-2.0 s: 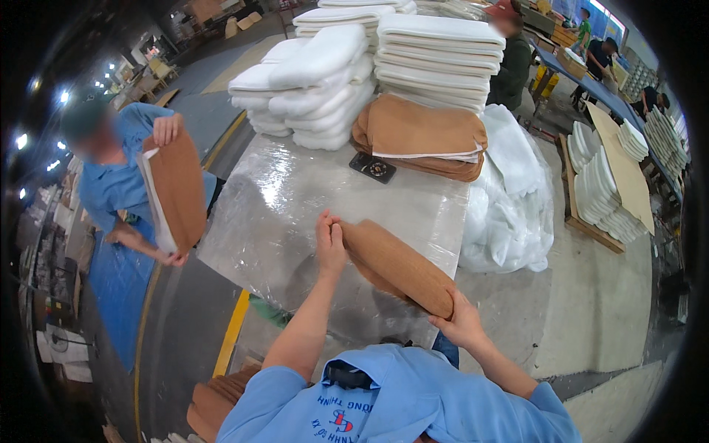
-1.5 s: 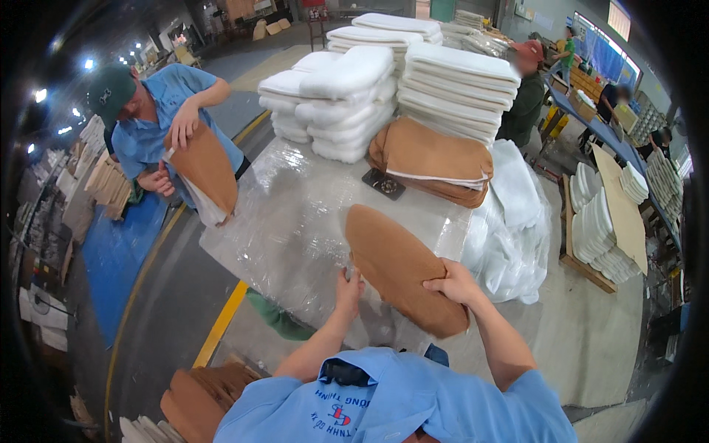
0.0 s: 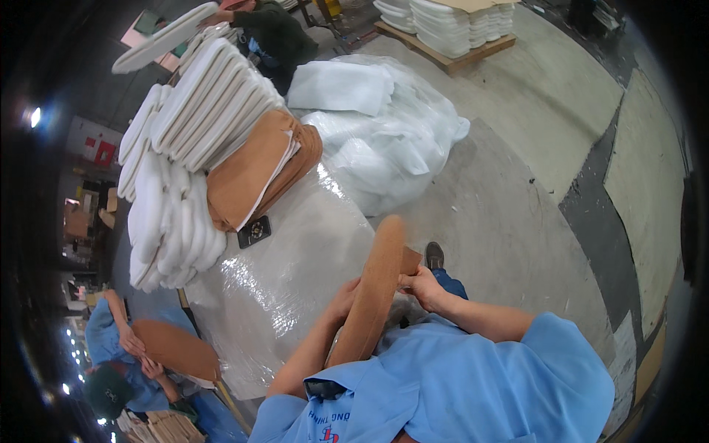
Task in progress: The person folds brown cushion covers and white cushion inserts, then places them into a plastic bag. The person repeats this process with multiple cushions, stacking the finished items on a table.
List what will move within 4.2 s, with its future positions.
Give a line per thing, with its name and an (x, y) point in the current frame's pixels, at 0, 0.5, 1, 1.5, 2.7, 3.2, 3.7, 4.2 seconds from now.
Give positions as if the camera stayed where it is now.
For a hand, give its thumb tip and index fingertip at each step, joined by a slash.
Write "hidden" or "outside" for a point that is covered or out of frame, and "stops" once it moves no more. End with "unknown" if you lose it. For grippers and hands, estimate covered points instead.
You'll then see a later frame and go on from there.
cushion with brown fabric cover: (373, 292) (386, 291) (406, 292) (405, 289) (403, 302) (371, 298) (353, 303) (389, 313)
left hand: (367, 276)/(376, 278) (369, 248)/(367, 257) (372, 245)/(370, 254) (378, 240)/(373, 253) (360, 339)/(358, 333) (317, 380)/(331, 361) (287, 381)/(301, 360) (339, 334)/(330, 330)
right hand: (393, 275)/(395, 266) (415, 248)/(404, 248) (411, 252)/(396, 254) (409, 248)/(394, 253) (382, 253)/(400, 237) (379, 190)/(372, 222) (372, 182)/(365, 214) (369, 260)/(366, 252)

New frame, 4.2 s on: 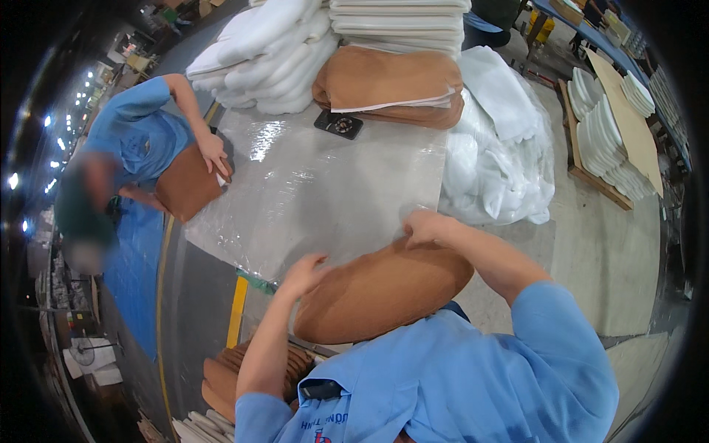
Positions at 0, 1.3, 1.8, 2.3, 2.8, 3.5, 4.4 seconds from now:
cushion with brown fabric cover: (382, 291) (387, 292) (378, 284) (366, 264) (376, 236) (378, 238) (376, 185)
left hand: (330, 270)/(325, 258) (342, 253)/(336, 258) (277, 295)/(299, 292) (273, 276)/(288, 266) (281, 239)/(294, 231) (285, 240)/(296, 228) (335, 174)/(364, 166)
right hand: (409, 240)/(411, 231) (395, 222)/(398, 235) (460, 213)/(433, 238) (454, 206)/(431, 216) (474, 183)/(448, 193) (466, 190)/(452, 201) (404, 271)/(424, 220)

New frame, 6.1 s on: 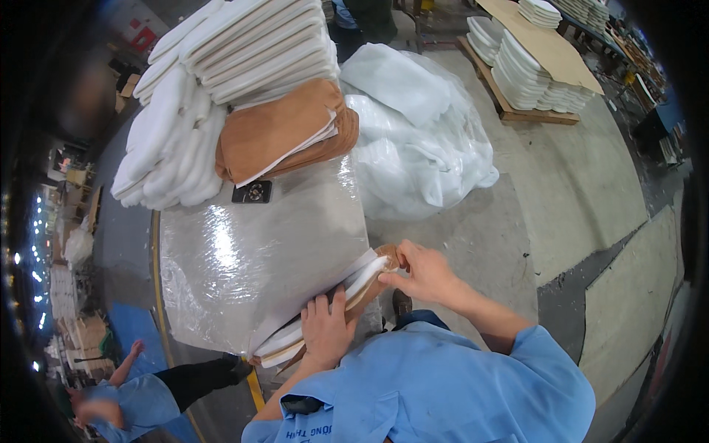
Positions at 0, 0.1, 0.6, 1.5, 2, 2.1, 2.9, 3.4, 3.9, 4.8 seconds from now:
cushion with brown fabric cover: (326, 310) (328, 305) (324, 303) (343, 280) (342, 262) (339, 262) (319, 242) (304, 232) (303, 234) (306, 227)
left hand: (355, 314)/(341, 286) (355, 313)/(341, 285) (352, 309)/(338, 286) (334, 223)/(335, 222) (296, 202)/(298, 201) (293, 197)/(295, 195) (290, 197)/(291, 191) (284, 199)/(287, 193) (287, 204)/(287, 200) (291, 191)/(289, 186)
right hand: (386, 276)/(405, 262) (390, 264)/(405, 258) (388, 273)/(399, 274) (349, 193)/(356, 196) (306, 181)/(307, 177) (301, 182)/(298, 173) (298, 186)/(294, 180) (297, 191)/(296, 189) (297, 198)/(292, 193) (303, 199)/(299, 198)

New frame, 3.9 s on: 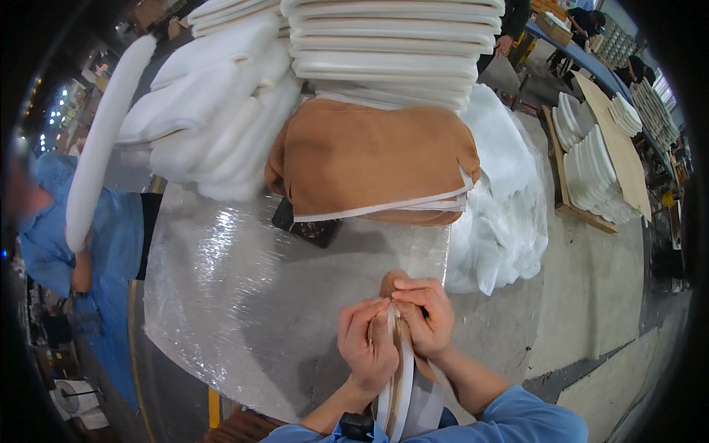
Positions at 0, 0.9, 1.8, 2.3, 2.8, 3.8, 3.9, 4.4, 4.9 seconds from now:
cushion with brown fabric cover: (401, 365) (414, 366) (407, 360) (407, 366) (342, 351) (347, 382) (346, 380) (366, 363) outside
left hand: (386, 311)/(387, 304) (413, 312)/(410, 300) (411, 210)/(454, 222) (398, 261)/(422, 268) (209, 332)/(226, 314) (235, 414)/(243, 387) (236, 417)/(243, 388) (268, 398)/(283, 377) outside
right hand: (398, 303)/(395, 293) (409, 310)/(403, 306) (407, 316)/(398, 318) (452, 319)/(445, 291) (458, 355)/(429, 345) (457, 329)/(430, 334) (456, 328)/(429, 333) (496, 281)/(462, 301) outside

